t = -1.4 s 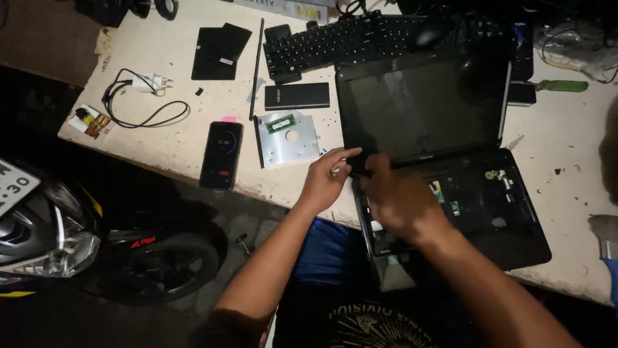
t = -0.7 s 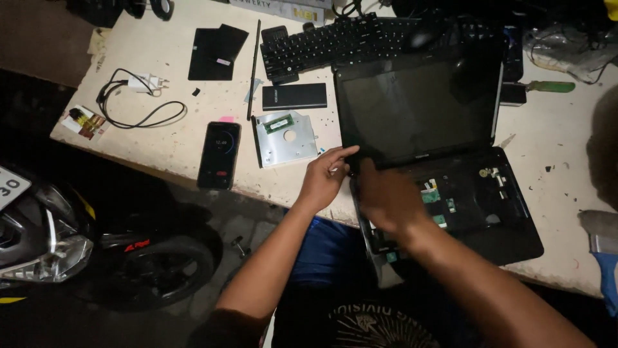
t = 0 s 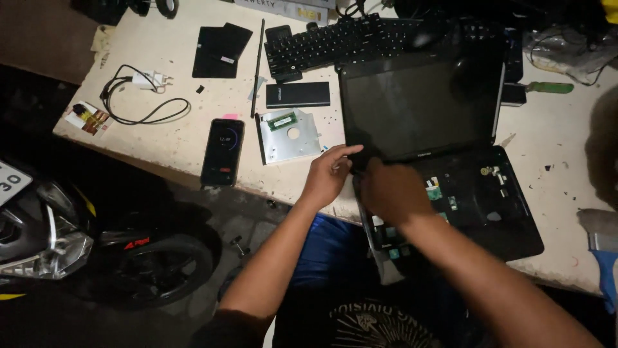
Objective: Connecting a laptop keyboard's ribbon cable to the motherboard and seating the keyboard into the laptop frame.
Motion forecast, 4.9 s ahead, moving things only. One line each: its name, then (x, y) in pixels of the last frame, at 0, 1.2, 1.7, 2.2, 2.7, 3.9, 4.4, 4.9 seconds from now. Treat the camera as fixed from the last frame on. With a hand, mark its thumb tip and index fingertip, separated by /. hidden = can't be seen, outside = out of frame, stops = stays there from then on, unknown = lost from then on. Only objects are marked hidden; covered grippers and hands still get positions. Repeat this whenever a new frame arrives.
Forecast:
left hand: (346, 161)/(359, 144) (342, 165)/(346, 154) stops
right hand: (364, 187)/(375, 177) (371, 199)/(360, 184) (371, 186)/(372, 170) (369, 185)/(367, 185) (379, 176)/(365, 168) unknown

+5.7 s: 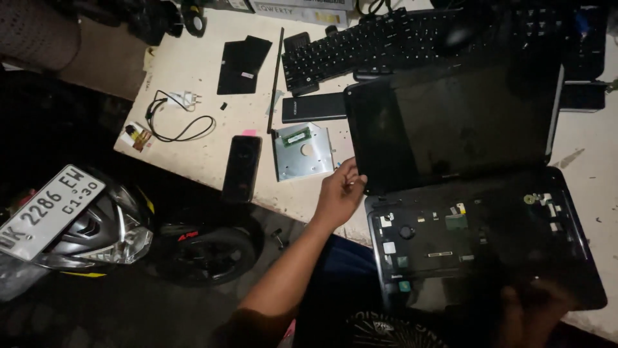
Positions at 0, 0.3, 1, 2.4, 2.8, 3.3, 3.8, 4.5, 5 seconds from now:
black laptop: (456, 184) (458, 184) (438, 179) (443, 191) (439, 188) (436, 187) (429, 188) stops
slim grey craft knife: hidden hidden outside (387, 213) (382, 213) (374, 212) (373, 214) (368, 209) (375, 210)
left hand: (365, 177)/(368, 160) (365, 178)/(369, 157) (393, 231)/(353, 159) (404, 252)/(360, 175) (402, 250)/(367, 174) (395, 248)/(365, 177) (393, 252)/(363, 177) (384, 247)/(362, 173) (392, 249)/(359, 173)
right hand: (508, 292)/(543, 286) (518, 287)/(543, 282) (590, 264)/(607, 252) (429, 238)/(402, 206) (431, 243)/(396, 208) (408, 241)/(384, 214) (416, 247)/(385, 211) (418, 236)/(379, 211) (402, 220)/(392, 228)

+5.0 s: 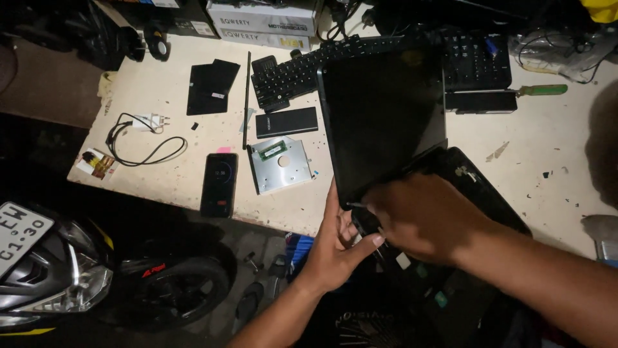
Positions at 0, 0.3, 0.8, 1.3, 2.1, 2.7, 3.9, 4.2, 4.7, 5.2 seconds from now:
black laptop: (402, 180) (400, 180) (401, 178) (401, 177) (401, 177) (404, 180) (402, 181) (396, 177) (379, 174) (396, 177)
slim grey craft knife: (358, 205) (356, 203) (354, 200) hidden hidden (355, 203) (359, 191) (485, 168) (537, 190) (550, 184)
left hand: (379, 235)/(341, 173) (377, 236)/(344, 171) (375, 231)/(339, 167) (373, 232)/(335, 166) (373, 236)/(331, 167) (373, 238)/(334, 170) (359, 223)/(329, 171) (326, 193)/(316, 173) (305, 170)/(297, 159) (322, 155)/(324, 142)
right hand: (382, 209)/(374, 219) (400, 228)/(365, 201) (380, 209)/(382, 222) (384, 212)/(366, 201) (376, 221)/(368, 214) (376, 213)/(370, 208) (376, 190)/(363, 194) (502, 176)/(488, 170) (536, 206)/(536, 182) (544, 201)/(538, 186)

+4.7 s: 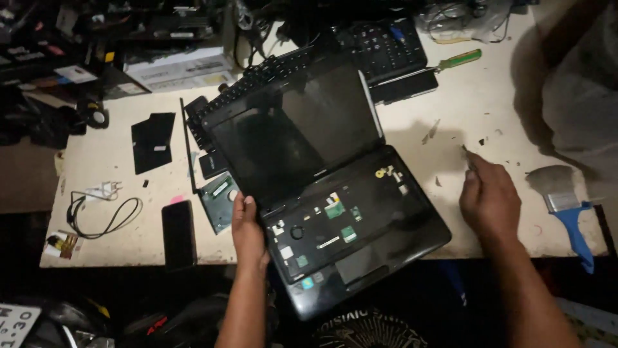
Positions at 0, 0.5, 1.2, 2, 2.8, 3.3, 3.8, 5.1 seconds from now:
black laptop: (326, 182) (342, 180) (350, 172) (357, 169) (356, 169) stops
black laptop keyboard: (241, 93) (241, 93) (241, 93) (241, 93) (241, 93) (241, 93) (245, 93) (205, 86)
slim grey craft knife: (470, 161) (484, 151) (484, 150) (486, 169) stops
left hand: (250, 199)/(245, 188) (265, 179)/(266, 165) (283, 166)/(272, 143) (309, 192)/(280, 160) (304, 191)/(297, 177) (288, 212)/(285, 197) (229, 131)/(214, 109) (167, 142)/(167, 124)
right hand: (473, 177)/(470, 153) (486, 167)/(476, 155) (476, 167)/(477, 152) (421, 122)/(440, 102) (420, 180)/(425, 158) (429, 178)/(431, 162) (426, 180)/(428, 165) (429, 180)/(428, 168)

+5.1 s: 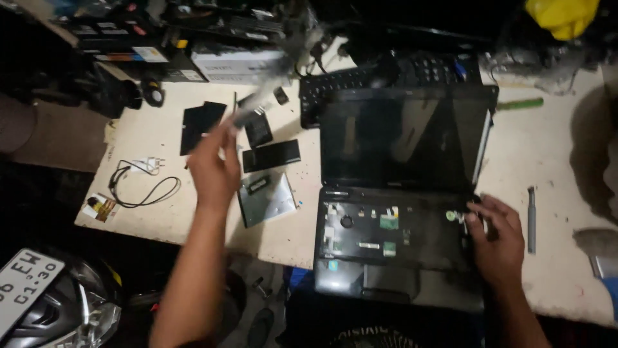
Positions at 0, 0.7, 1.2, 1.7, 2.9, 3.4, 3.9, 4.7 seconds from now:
black laptop keyboard: (272, 85) (391, 202) (408, 234) (385, 185) (413, 190) stops
left hand: (233, 132)/(236, 115) (362, 229)/(371, 207) (325, 222)/(326, 212) (323, 196)/(318, 179) unknown
right hand: (473, 217)/(473, 205) (479, 242)/(469, 216) (493, 240)/(496, 229) (407, 252)/(406, 243) (425, 240)/(419, 223) (416, 242)/(415, 231) (409, 247)/(411, 237) (392, 251)/(398, 245)

